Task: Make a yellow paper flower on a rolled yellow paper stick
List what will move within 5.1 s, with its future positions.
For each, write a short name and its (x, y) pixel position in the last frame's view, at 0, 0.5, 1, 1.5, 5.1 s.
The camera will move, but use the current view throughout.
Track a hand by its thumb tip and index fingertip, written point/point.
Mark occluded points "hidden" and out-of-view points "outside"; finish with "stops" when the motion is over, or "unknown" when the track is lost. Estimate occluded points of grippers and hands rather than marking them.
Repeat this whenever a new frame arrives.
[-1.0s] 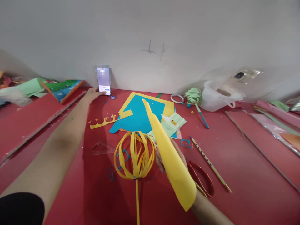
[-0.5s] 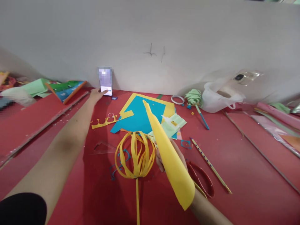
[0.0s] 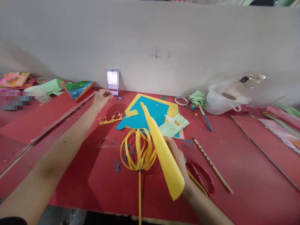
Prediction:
curled yellow paper sheet: (164, 155) (149, 156) (146, 161) (148, 159) (158, 174)
left hand: (114, 96)/(113, 95) (127, 115)/(131, 123) (135, 145)/(135, 137) (136, 138)/(132, 137) (144, 151)/(142, 149)
right hand: (161, 144)/(154, 144) (155, 148)/(152, 146) (154, 150)/(154, 152) (154, 150)/(152, 148) (155, 154)/(152, 145)

